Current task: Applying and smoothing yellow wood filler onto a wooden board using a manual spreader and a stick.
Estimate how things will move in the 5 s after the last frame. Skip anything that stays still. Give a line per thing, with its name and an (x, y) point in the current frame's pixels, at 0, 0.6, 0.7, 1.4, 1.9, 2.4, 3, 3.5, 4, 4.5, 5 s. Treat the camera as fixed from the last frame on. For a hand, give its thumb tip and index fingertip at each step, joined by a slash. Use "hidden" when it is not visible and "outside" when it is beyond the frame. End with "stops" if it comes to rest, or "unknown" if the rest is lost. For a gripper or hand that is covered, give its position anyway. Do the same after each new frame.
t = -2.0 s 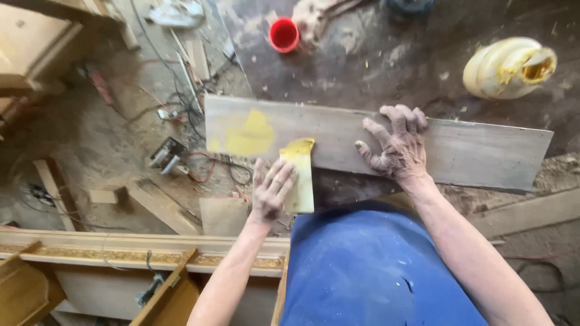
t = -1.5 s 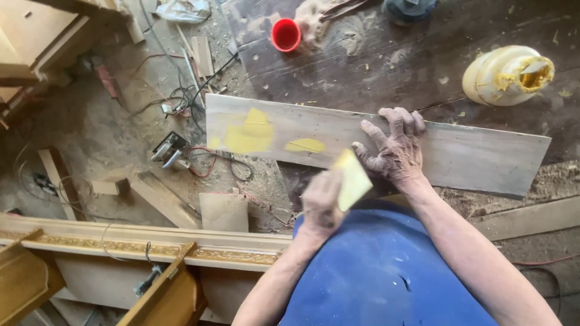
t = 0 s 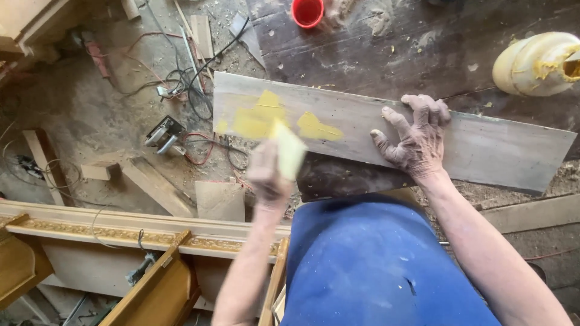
pale yellow rectangular spreader: (288, 150) (319, 177) (314, 181) (343, 179) (261, 144) (262, 130) (317, 116) (350, 131) (313, 139) (336, 116) (299, 128)
left hand: (289, 157)/(277, 142) (310, 177)/(318, 163) (299, 180)/(309, 169) (331, 179)/(332, 166) (278, 148)/(288, 160) (278, 128)/(267, 126) (323, 136)/(317, 146) (334, 147)/(335, 125) (288, 157)/(291, 146) (332, 127)/(329, 125) (312, 137)/(308, 145)
right hand: (374, 131)/(386, 112) (375, 133)/(385, 112) (373, 134)/(383, 113) (378, 132)/(383, 112) (379, 129)/(385, 111) (379, 128)/(385, 111) (380, 129)/(385, 111) (379, 129)/(385, 111) (395, 119)/(390, 112) (396, 119)/(393, 113) (399, 119)/(398, 113)

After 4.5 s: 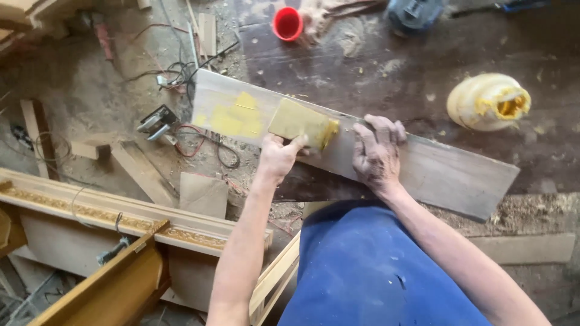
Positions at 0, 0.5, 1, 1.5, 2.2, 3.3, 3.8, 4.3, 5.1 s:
pale yellow rectangular spreader: (303, 124) (272, 130) (249, 106) (287, 127) (297, 146) (438, 85) (518, 126) (512, 145) (460, 148)
flat wooden filler stick: hidden hidden hidden hidden hidden (557, 117) (547, 148) (547, 177) (546, 158)
left hand: (298, 133)/(295, 131) (283, 140)/(279, 147) (258, 118)/(250, 120) (292, 141)/(281, 148) (306, 153)/(304, 155) (445, 102)/(441, 97) (508, 133)/(525, 124) (472, 160)/(521, 137) (423, 169)/(456, 146)
right hand: (359, 135)/(357, 129) (361, 135)/(360, 130) (364, 140)/(364, 136) (364, 139)/(363, 136) (352, 158)/(354, 150) (565, 116)/(562, 113) (531, 162)/(537, 157) (537, 171)/(537, 168) (540, 156)/(542, 155)

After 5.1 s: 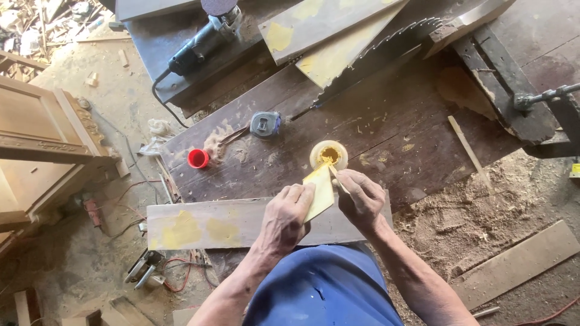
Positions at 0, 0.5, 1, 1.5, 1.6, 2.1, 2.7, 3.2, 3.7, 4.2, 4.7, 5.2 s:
pale yellow rectangular spreader: (318, 191) (294, 155) (309, 155) (305, 165) (299, 170) (305, 180) (307, 167) (281, 150) (273, 146) (259, 167) (247, 190) (237, 195)
flat wooden filler stick: (338, 178) (344, 171) (350, 170) (345, 165) (345, 165) (333, 176) (345, 185) (342, 177) (347, 175) (320, 160) (322, 154) (322, 146)
left hand: (305, 215)/(313, 191) (295, 165)/(296, 166) (306, 165)/(308, 166) (303, 173)/(304, 173) (298, 179)/(297, 178) (296, 186)/(302, 186) (303, 169)/(300, 177) (281, 163)/(280, 159) (276, 158)/(274, 156) (265, 176)/(264, 179) (256, 198)/(254, 200) (246, 202)/(245, 209)
right hand: (338, 178)/(335, 177) (350, 175)/(344, 170) (356, 170)/(353, 168) (356, 166)/(354, 165) (354, 167)/(352, 165) (332, 181)/(330, 183) (346, 196)/(349, 197) (346, 188)/(348, 189) (350, 186)/(351, 188) (321, 159)/(317, 158) (322, 148)/(320, 150) (319, 146)/(322, 144)

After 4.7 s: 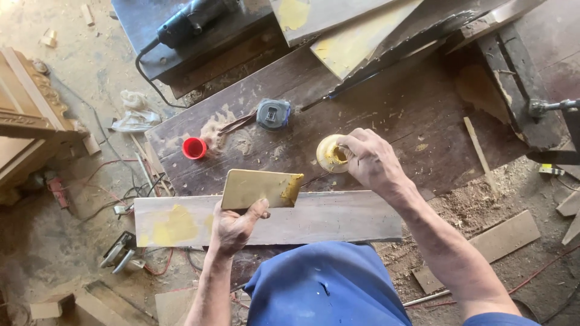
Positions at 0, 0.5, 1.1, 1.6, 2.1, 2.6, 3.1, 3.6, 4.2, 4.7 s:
pale yellow rectangular spreader: (261, 189) (251, 195) (238, 203) (240, 204) (229, 209) (227, 214) (223, 218) (205, 249) (262, 231) (264, 216)
flat wooden filler stick: (343, 152) (342, 143) (341, 147) (341, 149) (354, 139) (383, 130) (372, 138) (326, 190) (322, 217) (335, 208)
left hand: (271, 199)/(269, 200) (261, 202)/(259, 210) (244, 214)/(243, 210) (246, 216)/(243, 209) (236, 220)/(234, 213) (233, 225)/(231, 220) (229, 229)/(229, 228) (211, 255)/(208, 257) (274, 238)/(274, 238) (268, 224)/(267, 226)
right hand: (343, 145)/(340, 147) (339, 142)/(342, 140) (342, 144)/(337, 140) (349, 150)/(336, 142) (358, 130)/(354, 134) (399, 115)/(394, 117) (395, 130)/(391, 134) (343, 178)/(343, 176) (336, 225)/(335, 216) (356, 214)/(355, 208)

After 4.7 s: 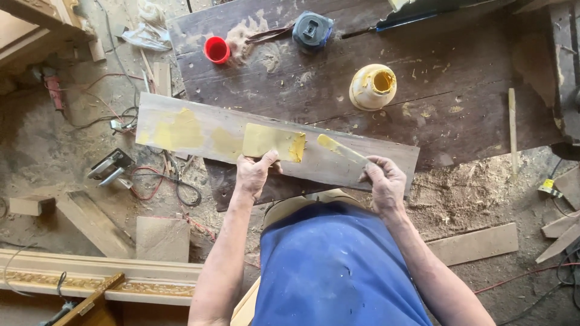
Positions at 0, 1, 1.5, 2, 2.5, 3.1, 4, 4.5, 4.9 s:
pale yellow rectangular spreader: (274, 143) (221, 142) (217, 133) (253, 136) (211, 130) (215, 126) (260, 143) (256, 148) (203, 120)
left hand: (276, 153)/(275, 155) (231, 149)/(223, 157) (230, 141)/(210, 156) (267, 151)/(265, 156) (226, 141)/(218, 147) (221, 134)/(214, 148) (250, 156)/(249, 143) (252, 159)/(252, 145) (206, 128)/(203, 130)

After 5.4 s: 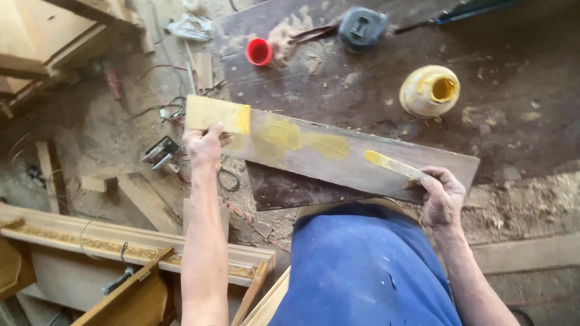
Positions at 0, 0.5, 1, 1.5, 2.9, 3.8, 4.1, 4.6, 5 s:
pale yellow rectangular spreader: (217, 115) (232, 119) (247, 131) (300, 151) (248, 155) (230, 136) (231, 148) (271, 176) (285, 169)
left hand: (221, 124)/(217, 122) (227, 126)/(223, 127) (250, 144)/(245, 135) (288, 162)/(292, 151) (246, 161)/(234, 172) (233, 145)/(238, 157) (230, 155)/(226, 168) (274, 193)/(267, 183) (283, 186)/(280, 175)

